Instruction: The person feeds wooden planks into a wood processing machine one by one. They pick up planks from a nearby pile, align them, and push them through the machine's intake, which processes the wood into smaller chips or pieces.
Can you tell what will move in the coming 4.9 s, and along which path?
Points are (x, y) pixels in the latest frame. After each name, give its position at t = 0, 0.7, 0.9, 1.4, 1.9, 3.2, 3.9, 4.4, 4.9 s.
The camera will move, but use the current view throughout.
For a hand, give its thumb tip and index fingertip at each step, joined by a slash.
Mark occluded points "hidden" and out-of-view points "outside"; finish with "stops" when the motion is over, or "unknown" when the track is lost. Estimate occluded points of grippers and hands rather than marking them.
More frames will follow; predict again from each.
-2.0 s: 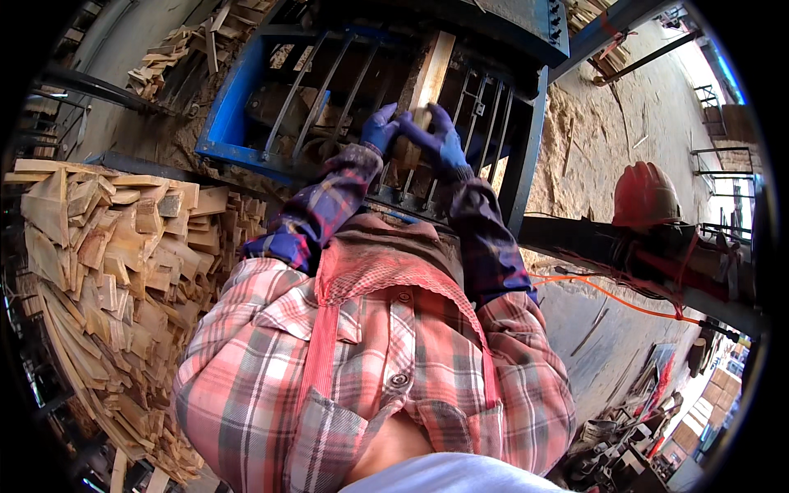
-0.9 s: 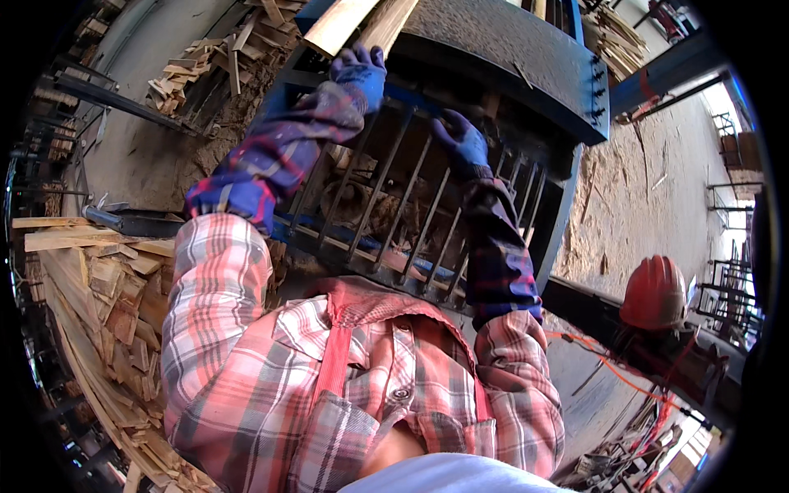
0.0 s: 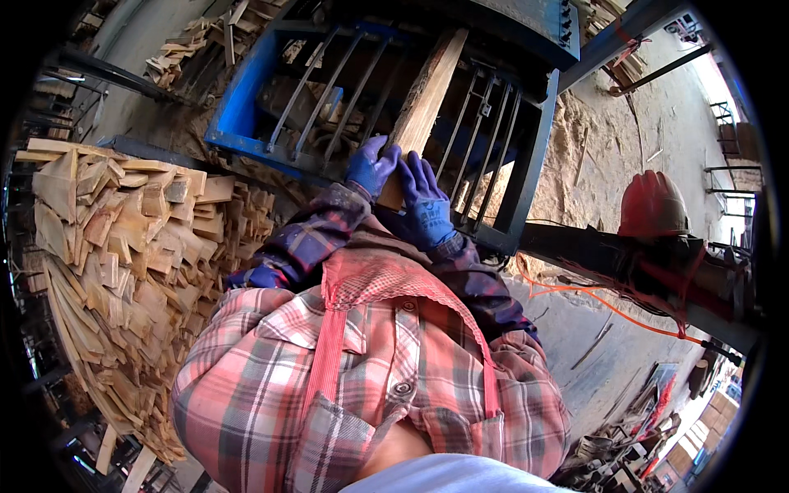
brown-grained wooden plank: (420, 108) (464, 107) (477, 97) hidden hidden hidden hidden hidden hidden
light wooden plank: hidden outside outside (429, 114) (427, 94) hidden hidden hidden hidden
bundle of wooden planks: hidden hidden hidden hidden hidden hidden (75, 121) (82, 101) (72, 105)
left hand: (399, 147)/(392, 141) (354, 25)/outside (357, 38)/(351, 7) (393, 176)/(390, 157) (394, 137)/(385, 136) (296, 213)/(298, 212) (95, 165)/(63, 174) (99, 137)/(75, 131) (103, 133)/(90, 119)
right hand: (385, 207)/(405, 160) (447, 157)/(462, 121) (449, 128)/(463, 111) (425, 131)/(420, 125) (387, 193)/(402, 151) (307, 240)/(298, 223) (122, 113)/(138, 88) (120, 89)/(132, 79) (129, 83)/(129, 64)

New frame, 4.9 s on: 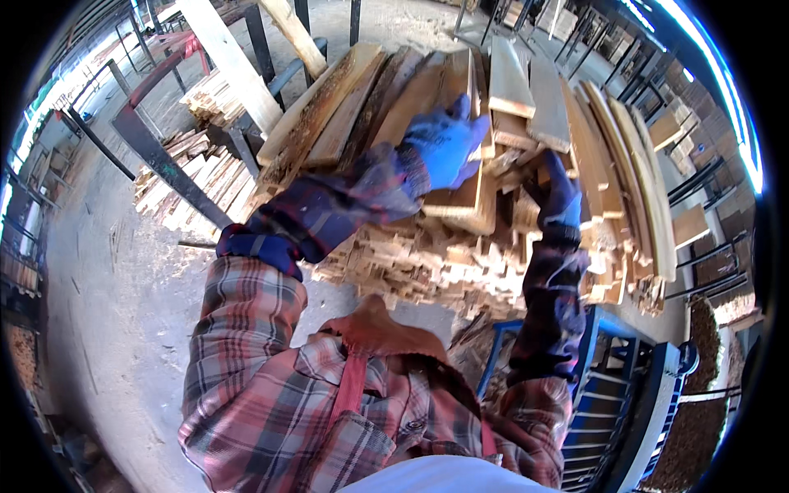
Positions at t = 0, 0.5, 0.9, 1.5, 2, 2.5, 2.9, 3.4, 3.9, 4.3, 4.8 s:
bundle of wooden planks: (526, 105) (527, 95) (532, 138) (544, 121) (551, 113) (569, 178) (564, 249) (535, 281) (510, 367) (598, 425) (614, 487)
left hand: (470, 168)/(477, 119) (479, 165)/(487, 135) (469, 190)/(488, 142) (503, 145)/(532, 100) (524, 151)/(554, 112) (532, 197)/(573, 161) (537, 288)/(553, 214) (517, 295)/(504, 270) (490, 382)/(490, 357) (585, 439)/(586, 413) (631, 463)/(641, 454)
right hand: (531, 170)/(548, 148) (541, 162)/(536, 159) (517, 183)/(528, 164) (542, 164)/(544, 157) (537, 176)/(538, 163) (552, 250)/(559, 237) (589, 256)/(548, 223) (580, 302)/(547, 266) (518, 405)/(506, 385) (566, 460)/(561, 441) outside

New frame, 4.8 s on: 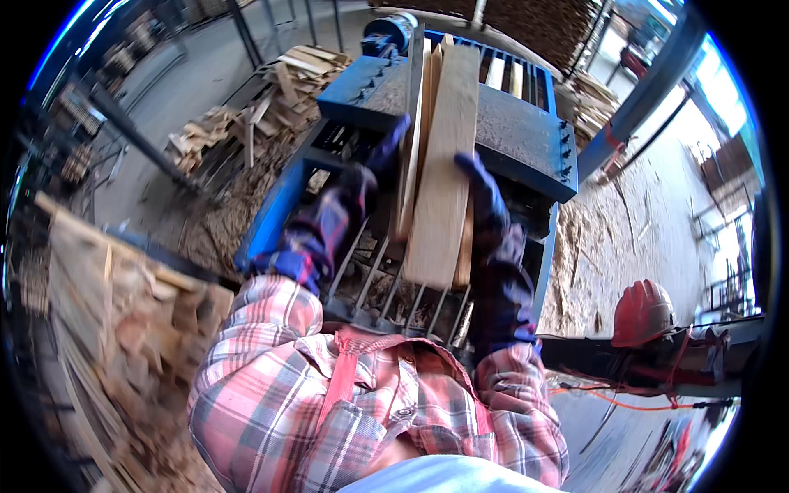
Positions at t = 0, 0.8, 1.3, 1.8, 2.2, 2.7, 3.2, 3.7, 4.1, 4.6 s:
bundle of wooden planks: (438, 154) (410, 138) stops
yellowish wooden plank: hidden (479, 211) (467, 292) (469, 263) (479, 257) (478, 239) (491, 206) hidden hidden hidden
bark-edged wooden plank: hidden (463, 131) (463, 131) (463, 131) (463, 131) (463, 131) (476, 115) (527, 329) (507, 350) (533, 360)
left hand: (402, 135)/(407, 117) (459, 234)/(460, 229) (445, 323)/(439, 310) (443, 299)/(432, 306) (474, 230)/(465, 228) (475, 293)/(479, 272) (445, 150)/(443, 131) (471, 340)/(465, 323) (460, 365)/(446, 344) (469, 359)/(460, 339)
right hand: (462, 158)/(450, 148) (495, 237)/(474, 232) (454, 343)/(466, 315) (438, 350)/(456, 316) (453, 337)/(468, 304) (457, 310)/(471, 282) (470, 251)/(483, 234) (493, 317)/(484, 310) (476, 349)/(471, 335) (485, 372)/(493, 344)

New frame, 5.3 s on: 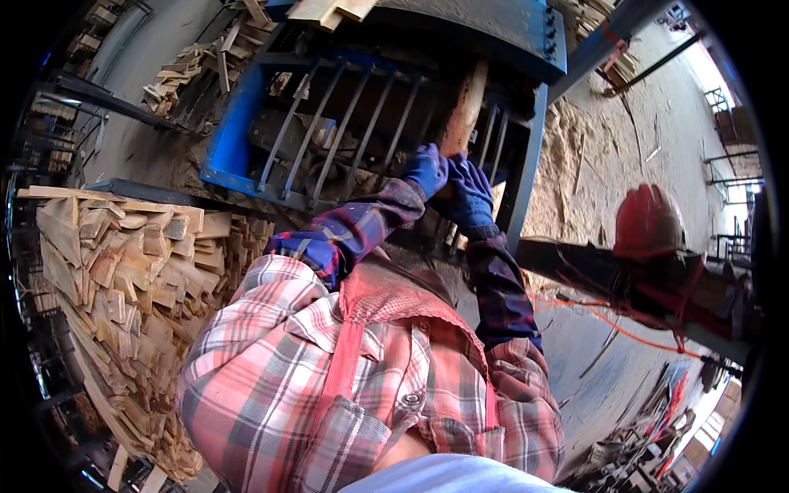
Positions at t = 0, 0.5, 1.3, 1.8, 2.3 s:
bark-edged wooden plank: (461, 121) (466, 70) hidden hidden hidden
tan wooden plank: hidden outside (407, 129) (428, 96) hidden
wide pale wooden plank: (316, 10) (316, 10) (316, 10) (316, 10) (407, 76)
left hand: (443, 157)/(434, 156) (388, 15)/(386, 2) (390, 157)/(392, 157) (410, 73)/(397, 49) (373, 121)/(383, 104)
right hand: (433, 199)/(447, 162) (450, 117)/(473, 97) (379, 213)/(396, 164) (411, 152)/(425, 117) (421, 98)/(411, 93)

